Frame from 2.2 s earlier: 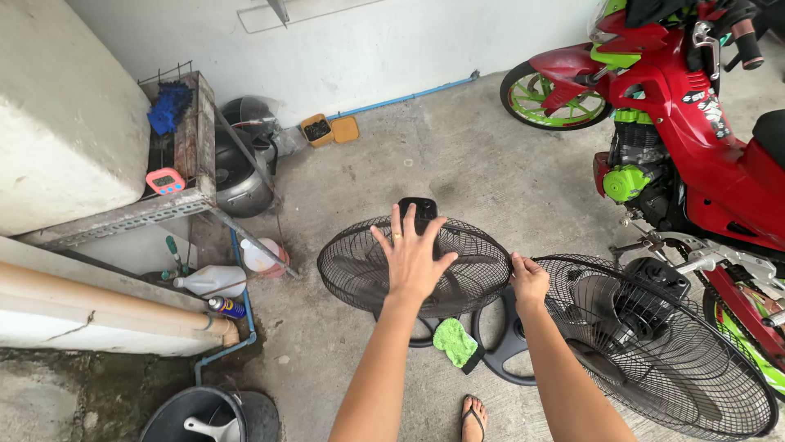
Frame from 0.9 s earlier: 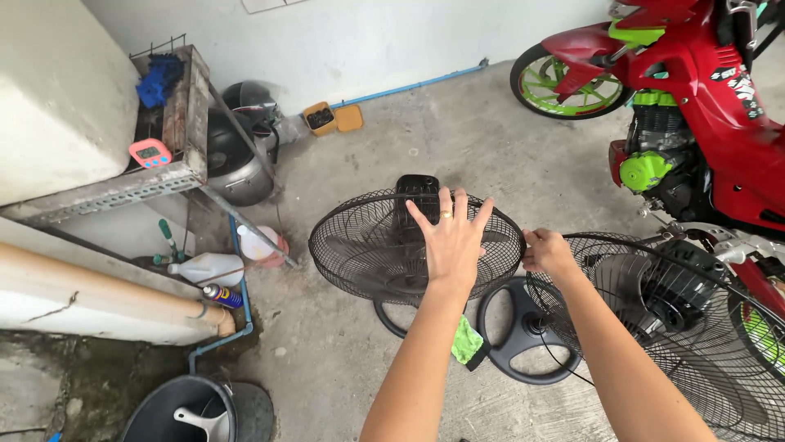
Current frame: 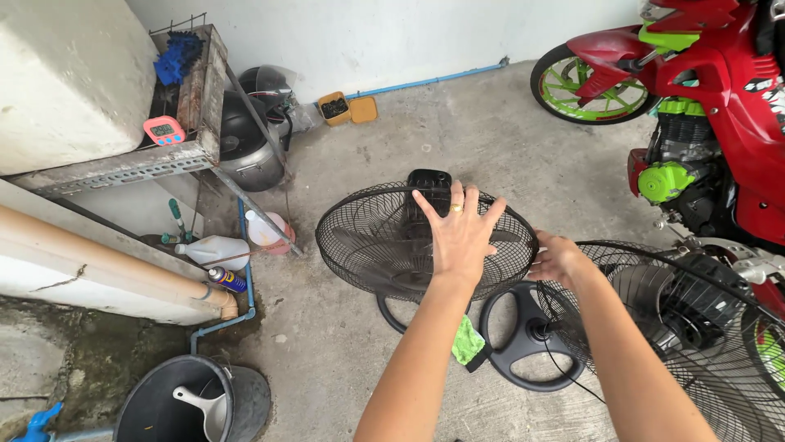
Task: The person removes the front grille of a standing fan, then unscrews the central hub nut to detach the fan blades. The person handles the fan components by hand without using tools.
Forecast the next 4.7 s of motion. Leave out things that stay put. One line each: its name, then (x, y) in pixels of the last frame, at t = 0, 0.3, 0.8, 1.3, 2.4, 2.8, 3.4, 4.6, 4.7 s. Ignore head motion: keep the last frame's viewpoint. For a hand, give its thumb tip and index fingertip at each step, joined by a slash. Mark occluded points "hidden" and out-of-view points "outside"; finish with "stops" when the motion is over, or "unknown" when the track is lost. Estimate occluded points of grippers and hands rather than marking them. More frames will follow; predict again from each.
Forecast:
black wire front fan grille: (423, 268) (420, 265) (424, 263) (433, 264) (436, 265) (434, 263) (419, 231) hidden hidden
black standing fan: (426, 219) (425, 217) (425, 216) (443, 222) (449, 225) (449, 222) (493, 217) stops
left hand: (491, 252)/(497, 201) (491, 250)/(487, 194) (507, 244)/(496, 177) (317, 270)/(331, 267) (334, 232)/(333, 241) (337, 225)/(338, 243) (237, 194)/(227, 183) (220, 181)/(198, 166) (227, 184)/(199, 171)
right hand: (540, 230)/(529, 234) (539, 238)/(533, 240) (541, 226)/(537, 234) (447, 204)/(466, 177) (444, 210)/(463, 188) (443, 201)/(464, 179) (242, 179)/(238, 152) (237, 163)/(225, 120) (234, 165)/(227, 121)

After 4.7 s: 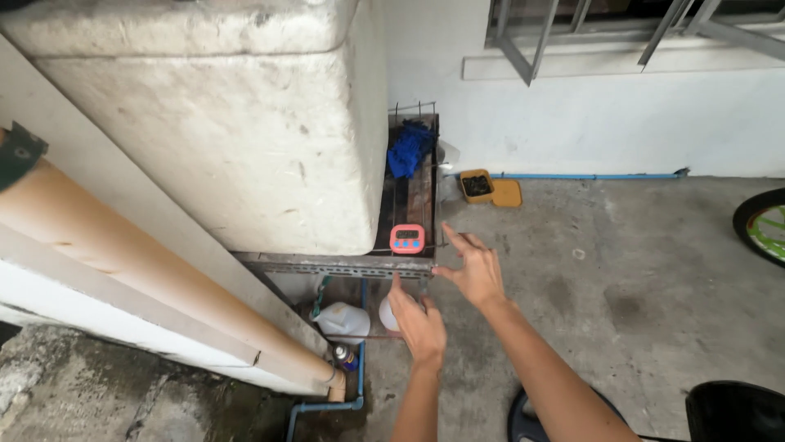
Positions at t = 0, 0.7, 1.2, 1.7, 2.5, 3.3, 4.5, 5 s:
black standing fan: (736, 415) (736, 415) (736, 415) (736, 415) (676, 420) (689, 407) (690, 405) (696, 401)
left hand: (423, 294)/(395, 270) (411, 274)/(391, 240) (409, 271)/(387, 236) (414, 286)/(404, 263) (553, 374)/(545, 372) (593, 428)/(568, 431) (605, 430)/outside (581, 417)/(568, 441)
right hand: (433, 270)/(441, 219) (425, 245)/(430, 224) (424, 255)/(427, 223) (428, 261)/(437, 216) outside/(691, 400) outside outside outside

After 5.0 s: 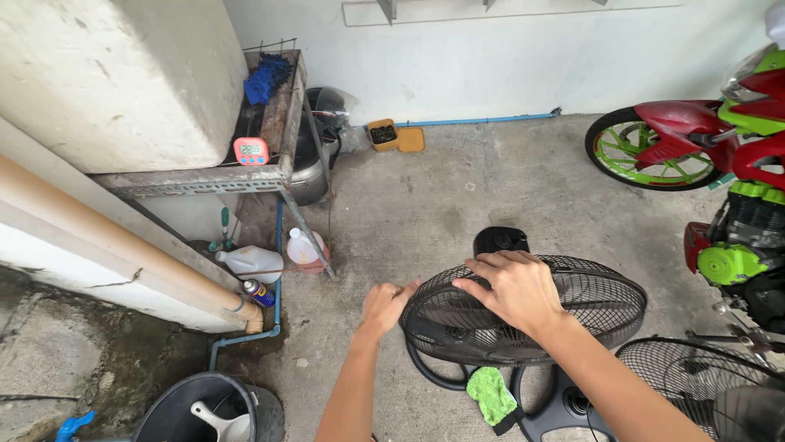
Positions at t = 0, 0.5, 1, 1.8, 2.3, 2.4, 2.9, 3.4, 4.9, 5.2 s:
black wire front fan grille: (518, 338) (526, 337) (518, 347) (513, 335) (540, 338) (536, 338) (524, 326) (503, 333) (474, 328) (475, 324)
black standing fan: (503, 264) (509, 270) (513, 263) (521, 288) (525, 280) (525, 276) (528, 264) (517, 268) (510, 272) (516, 270)
left hand: (410, 280)/(406, 302) (402, 306)/(406, 299) (408, 298)/(415, 308) (411, 307)/(415, 312) (394, 323)/(407, 322) (396, 324)/(409, 324) (391, 310)/(373, 304) (658, 299)/(620, 257) (606, 358)/(603, 324) (608, 360)/(604, 325)
right hand: (457, 284)/(470, 263) (394, 294)/(393, 284) (408, 306)/(416, 295) (408, 298)/(412, 285) (407, 283)/(392, 261) (440, 260)/(431, 239) (546, 411)/(533, 416) (672, 344)/(636, 326) (622, 314)/(621, 319) (626, 313)/(627, 322)

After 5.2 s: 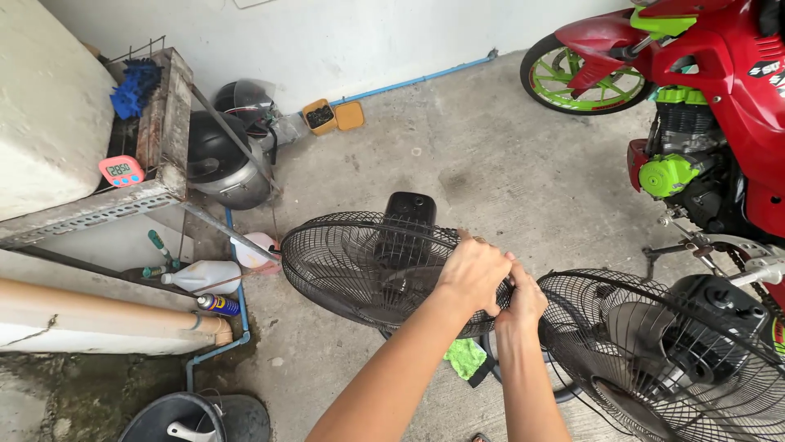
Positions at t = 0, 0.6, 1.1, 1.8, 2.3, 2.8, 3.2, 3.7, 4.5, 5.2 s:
black wire front fan grille: (395, 297) (391, 295) (381, 297) (363, 284) (362, 282) (386, 291) (393, 295) (421, 291) (415, 271) (415, 201)
black standing fan: (406, 239) (405, 238) (405, 239) (407, 239) (406, 233) (404, 232) (414, 237) (405, 242) (408, 236) (415, 258)
left hand: (488, 310)/(481, 277) (491, 315)/(485, 280) (488, 323)/(477, 284) (476, 338)/(453, 285) (469, 329)/(451, 276) (504, 280)/(456, 256) (315, 201)/(304, 183) (354, 243)/(341, 232) (342, 226)/(328, 213) (342, 281)/(351, 268)
right hand: (512, 260)/(514, 268) (513, 264)/(520, 280) (520, 316)/(517, 294) (491, 347)/(494, 332) (483, 347)/(498, 340) (533, 314)/(535, 304) (543, 316)/(545, 299) (532, 253)/(528, 237) (522, 317)/(552, 299) (504, 275)/(493, 255)

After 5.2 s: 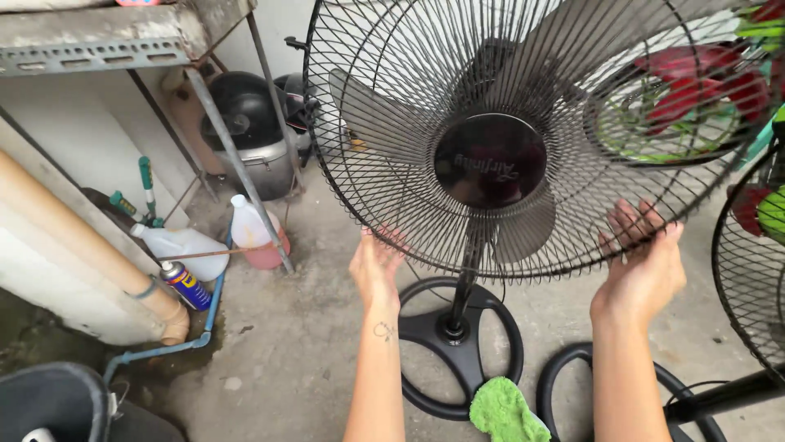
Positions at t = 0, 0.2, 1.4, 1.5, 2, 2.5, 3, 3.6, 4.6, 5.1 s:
black wire front fan grille: (493, 153) (490, 151) (514, 152) (510, 153) (498, 147) (508, 126) (462, 159) (471, 158) (419, 153) (266, 418)
black standing fan: (482, 227) (479, 226) (490, 227) (489, 225) (487, 218) (492, 219) (493, 229) (482, 220) (474, 243) (474, 243)
left hand: (366, 234)/(380, 228) (365, 242)/(393, 241) (386, 230)/(396, 249) (378, 242)/(392, 244) (366, 229)/(391, 242) (640, 166)/(580, 92) (778, 174)/(765, 167) (341, 149)/(293, 142) (258, 207)/(291, 202) outside
right hand: (679, 226)/(644, 205) (677, 228)/(640, 209) (707, 218)/(670, 188) (707, 218)/(667, 194) (576, 293)/(578, 264) (570, 282)/(537, 290) (564, 288)/(545, 278) (566, 286)/(550, 288) outside/(766, 231) (318, 428)/(324, 403)

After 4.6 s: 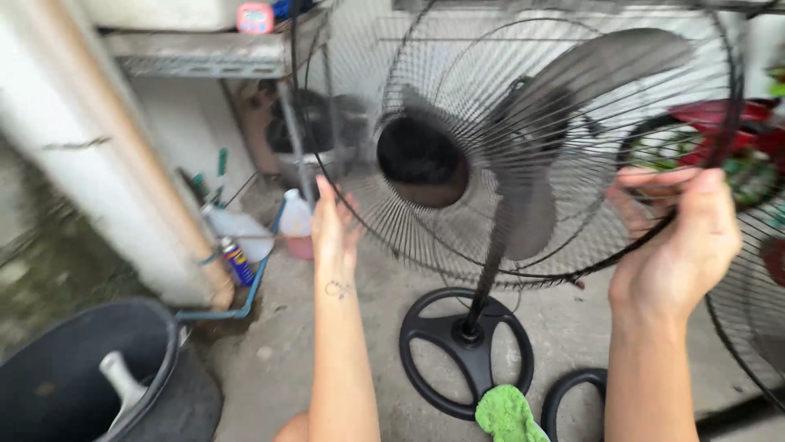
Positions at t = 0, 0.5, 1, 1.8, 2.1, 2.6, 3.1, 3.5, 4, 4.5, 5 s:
black wire front fan grille: (448, 147) (305, 348) (329, 400) stops
black standing fan: (505, 215) (505, 215) (505, 215) (505, 215) (518, 208) (500, 205) (487, 206) stops
black round hub nut: hidden (502, 155) (502, 155) (502, 155) (502, 155) (502, 155) (502, 155) (521, 152) (530, 158) (527, 155) (528, 151)
left hand: (319, 183)/(340, 188) (171, 418)/(207, 412) (254, 398)/(268, 398) (415, 237)/(396, 228) (436, 263)/(426, 260) (448, 266)/(440, 268) (430, 238)/(382, 225) (475, 193)/(478, 133) (469, 172)/(482, 152) (465, 182)/(482, 150) (463, 180)/(478, 143)
right hand: (709, 189)/(668, 194) (347, 357)/(354, 338) outside/(336, 438) (623, 229)/(677, 205) (622, 195)/(629, 188) (604, 176)/(609, 170) (617, 191)/(649, 189) (524, 154)/(540, 186) (510, 177)/(539, 191) (532, 175)/(544, 170) (491, 153)/(542, 153)

